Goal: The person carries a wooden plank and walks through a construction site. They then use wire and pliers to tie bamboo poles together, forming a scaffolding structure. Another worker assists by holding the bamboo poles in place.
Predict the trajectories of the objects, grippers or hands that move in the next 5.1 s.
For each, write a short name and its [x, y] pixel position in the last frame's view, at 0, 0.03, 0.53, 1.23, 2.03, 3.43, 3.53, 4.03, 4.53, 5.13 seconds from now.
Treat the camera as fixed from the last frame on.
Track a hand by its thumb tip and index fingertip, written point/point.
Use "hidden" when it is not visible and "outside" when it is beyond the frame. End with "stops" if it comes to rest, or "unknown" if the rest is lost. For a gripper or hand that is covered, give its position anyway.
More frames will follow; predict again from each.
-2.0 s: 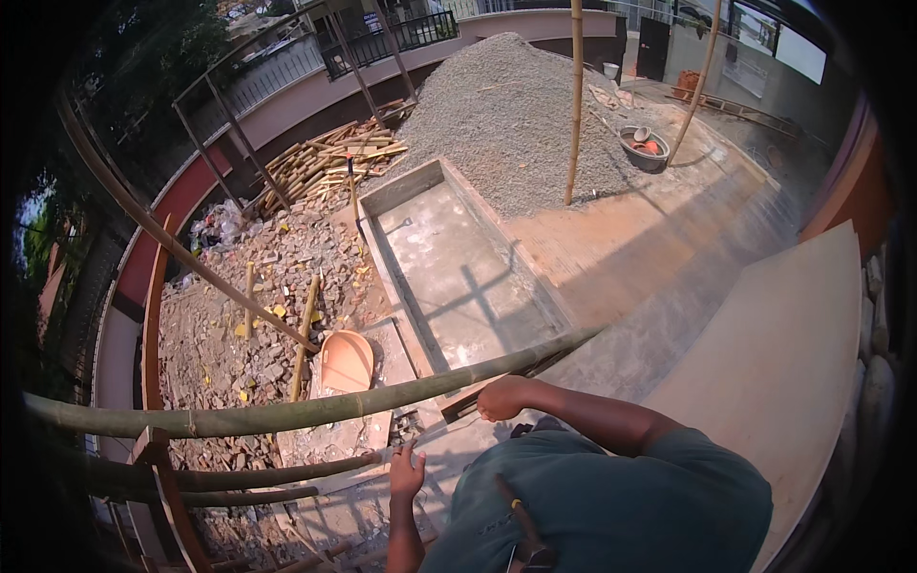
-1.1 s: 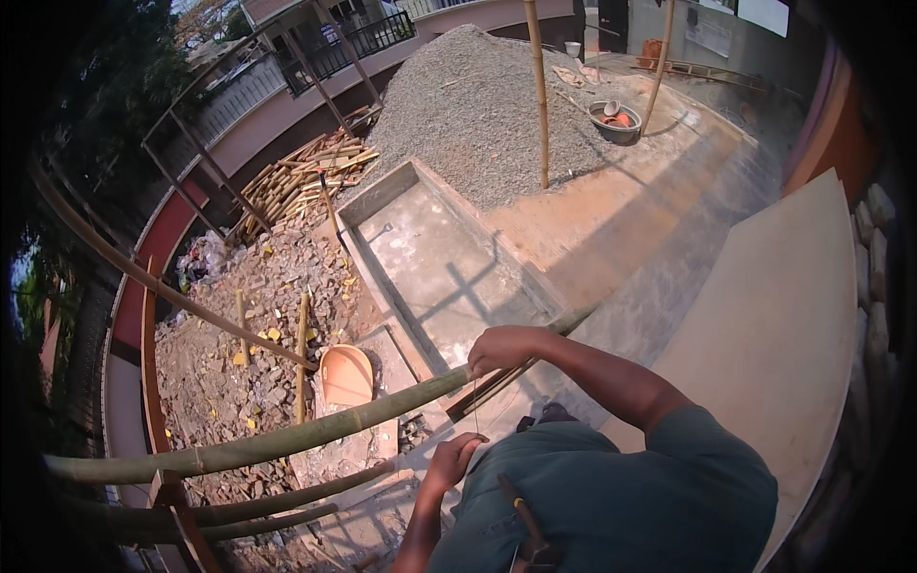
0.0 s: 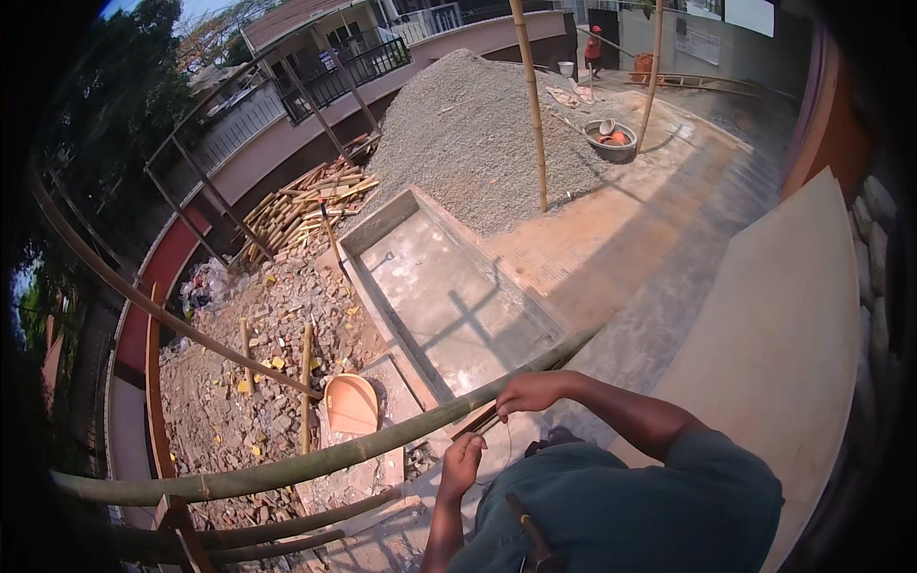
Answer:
thin metal tie wire: [509, 441] [512, 441] [515, 411] [497, 430] [506, 421] [509, 417] [492, 421] [527, 408] [570, 350] [625, 314]
left hand: [478, 438]/[486, 446] [475, 434]/[483, 443] [519, 430]/[516, 438] [494, 437]/[497, 444] [494, 432]/[501, 428] [503, 438]/[506, 448] [490, 439]/[493, 448] [505, 429]/[502, 444] [526, 372]/[520, 377] [492, 417]/[488, 425]
right hand: [507, 412]/[511, 414] [506, 414]/[509, 416] [517, 396]/[519, 395] [507, 423]/[512, 417] [516, 412]/[524, 408] [504, 400]/[518, 394] [495, 403]/[502, 392] [562, 389]/[556, 388] [615, 331]/[611, 332] [715, 262]/[708, 249]

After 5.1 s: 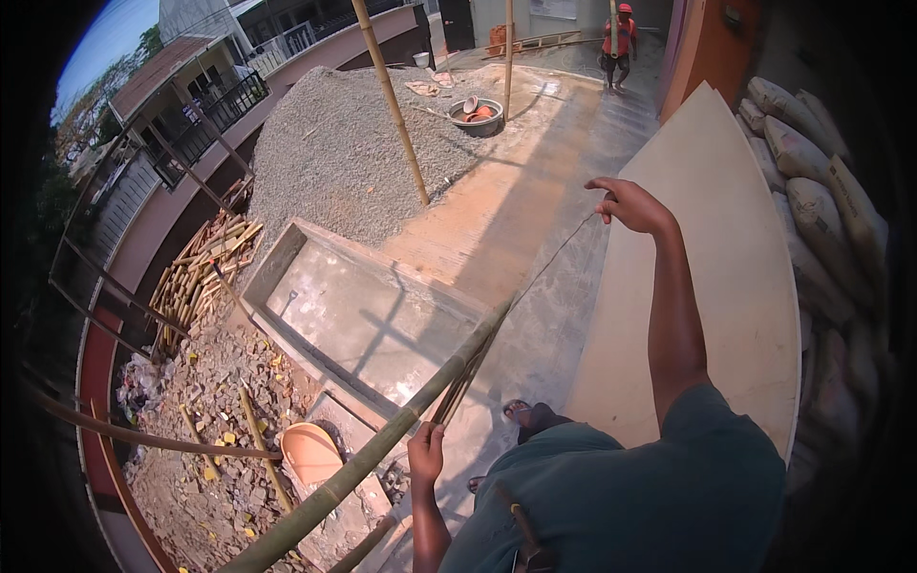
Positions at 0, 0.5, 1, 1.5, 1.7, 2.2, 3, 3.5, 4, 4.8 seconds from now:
thin metal tie wire: [527, 284] [497, 316] [507, 348] [517, 385] [504, 397] [463, 452] [478, 456] [489, 488] [505, 496] [489, 532]
left hand: [438, 425]/[439, 433] [440, 406]/[441, 412] [498, 384]/[491, 386] [507, 400]/[504, 414] [504, 429]/[510, 437] [432, 498]/[442, 501] [465, 528]/[464, 542] [477, 534]/[475, 541] [507, 538]/[511, 541] unknown
right hand: [602, 204]/[592, 195] [565, 327]/[565, 325] [526, 357]/[511, 334] [537, 365]/[535, 368] [518, 368]/[518, 370] [490, 422]/[494, 422] [503, 389]/[506, 392] [511, 443]/[514, 443] [523, 461]/[525, 460] [465, 534]/[468, 533]

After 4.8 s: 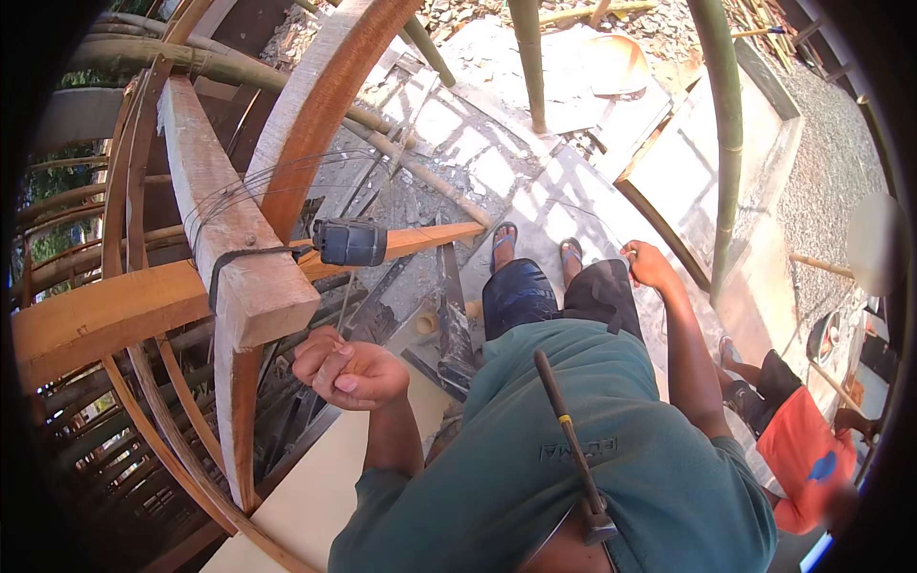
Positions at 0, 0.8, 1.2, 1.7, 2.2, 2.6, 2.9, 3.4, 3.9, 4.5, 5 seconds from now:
thin metal tie wire: [628, 279] hidden hidden [606, 352] hidden hidden hidden [599, 355] [594, 337] [607, 328] [599, 372]
left hand: [340, 386]/[339, 351] [68, 257]/[71, 238] [86, 232]/[81, 217] [92, 230]/[83, 215] [92, 238]/[88, 214] [90, 239]/[83, 214] [91, 244]/[83, 217] [99, 247]/[93, 226] [102, 267]/[96, 241] [95, 274]/[89, 245] [92, 256]/[97, 224]
right hand: [633, 254]/[626, 254] [573, 293]/[574, 292] [606, 326]/[597, 320] [608, 330]/[597, 318] [593, 357]/[587, 348] [575, 382]/[571, 373] [576, 378]/[572, 366] [601, 340]/[592, 328] [595, 320]/[587, 311] [609, 305]/[601, 298] [616, 338]/[614, 324]

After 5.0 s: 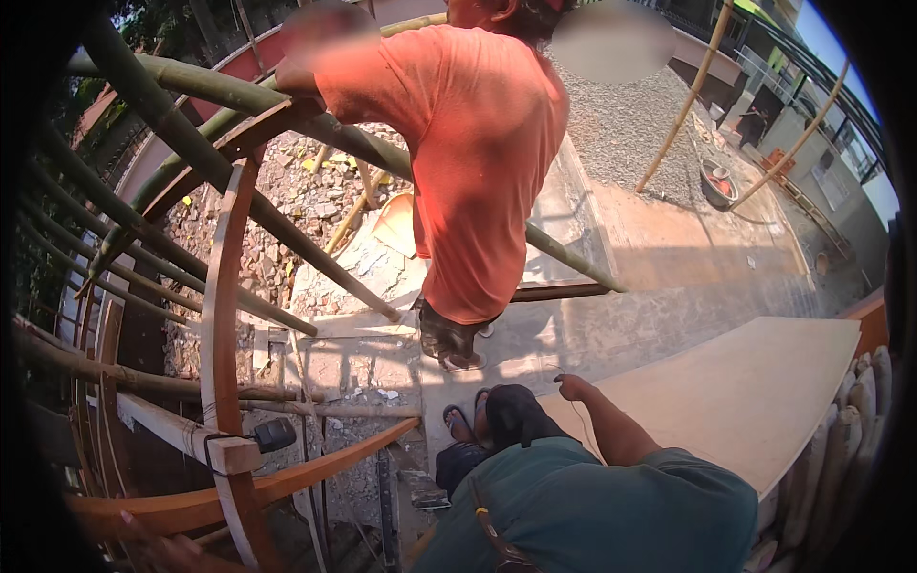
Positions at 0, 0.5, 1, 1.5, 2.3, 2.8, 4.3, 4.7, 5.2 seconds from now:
thin metal tie wire: [580, 420] [611, 402] [589, 361] hidden hidden [561, 330] [699, 224] [669, 199] [677, 198]
left hand: [122, 509]/[116, 495] [104, 520]/[101, 512] outside [392, 542]/[394, 535] [485, 477]/[489, 480] [500, 401]/[503, 402] [668, 229]/[661, 231] [578, 24]/[562, 13] [675, 211]/[664, 210]
right hand: [563, 389]/[554, 382] [603, 376]/[594, 377] [570, 346]/[562, 354] [555, 320]/[550, 331] [559, 320]/[548, 325] [584, 346]/[585, 348] [729, 235]/[729, 243] [701, 201]/[697, 205] [687, 189]/[682, 192]

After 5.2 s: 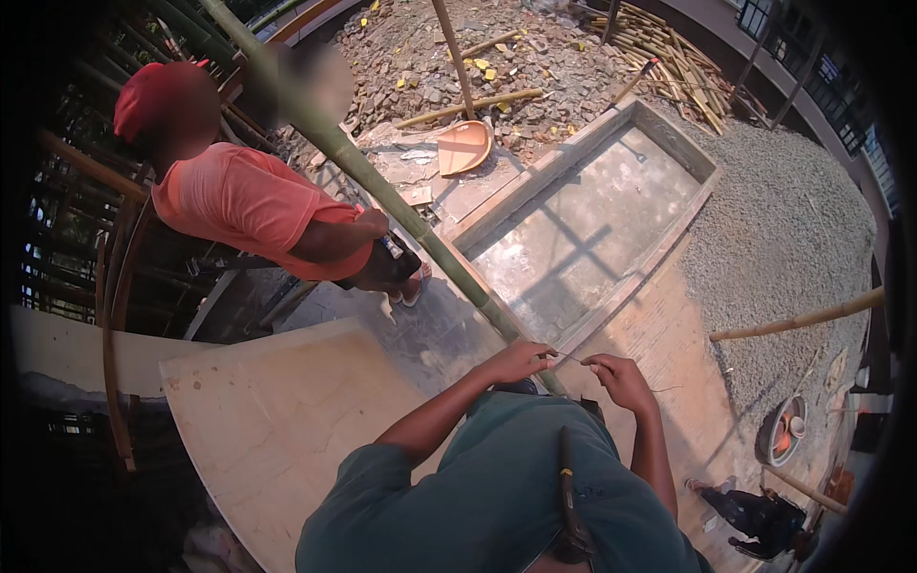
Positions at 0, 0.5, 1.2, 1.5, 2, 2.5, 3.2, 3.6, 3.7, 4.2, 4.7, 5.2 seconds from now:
thin metal tie wire: [576, 360] [558, 340] [605, 266] [610, 226] [573, 157] [582, 88] [567, 81] [560, 65] [554, 60] [533, 45] [519, 38] [502, 30]
left hand: [551, 365]/[555, 350] [520, 341]/[509, 353] [559, 250]/[542, 263] [559, 216]/[548, 230] [548, 178]/[547, 190] [540, 108]/[541, 118] [521, 96]/[523, 100] [550, 71]/[548, 75] [542, 68]/[539, 74] [499, 59]/[500, 67] [483, 44]/[491, 51] [511, 27]/[520, 32]
right hand: [597, 369]/[590, 364] [587, 345]/[586, 345] [649, 291]/[646, 300] [655, 239]/[653, 246] [611, 156]/[611, 162] [617, 84]/[619, 89] [593, 73]/[593, 77] [566, 57]/[566, 60] [566, 50]/[566, 53] [571, 31]/[571, 35] [487, 0]/[486, 2] outside

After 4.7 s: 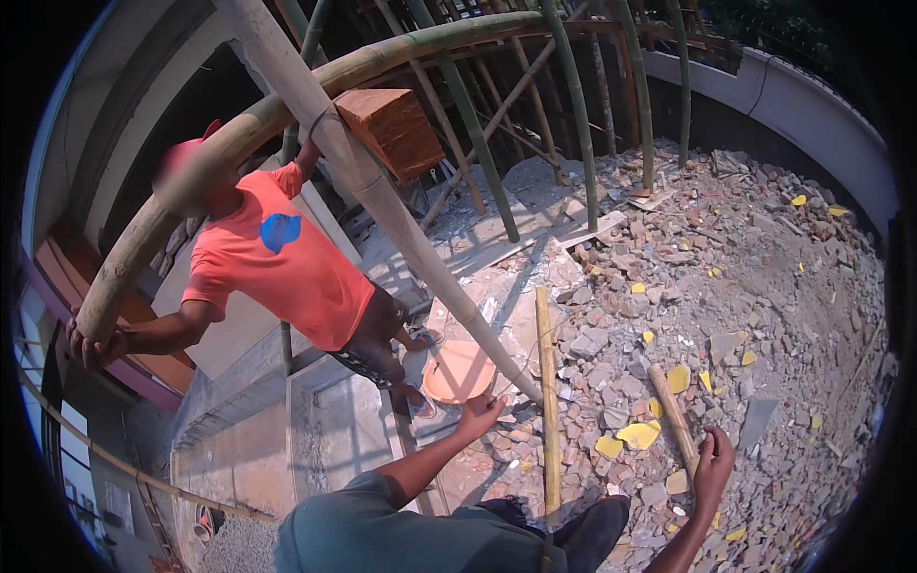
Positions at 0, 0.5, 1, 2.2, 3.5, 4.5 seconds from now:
thin metal tie wire: [486, 476] [424, 415] hidden [502, 435] [361, 195] [383, 47]
left hand: [504, 396]/[492, 410] [430, 440]/[436, 462] [434, 474]/[438, 492] [455, 444]/[465, 433] [338, 233]/[346, 215] [291, 126]/[264, 128]
right hand: [707, 441]/[704, 436] [595, 303]/[581, 265] [420, 164]/[426, 118] [453, 344]/[443, 281] [784, 98]/[783, 97] [455, 5]/[445, 8]

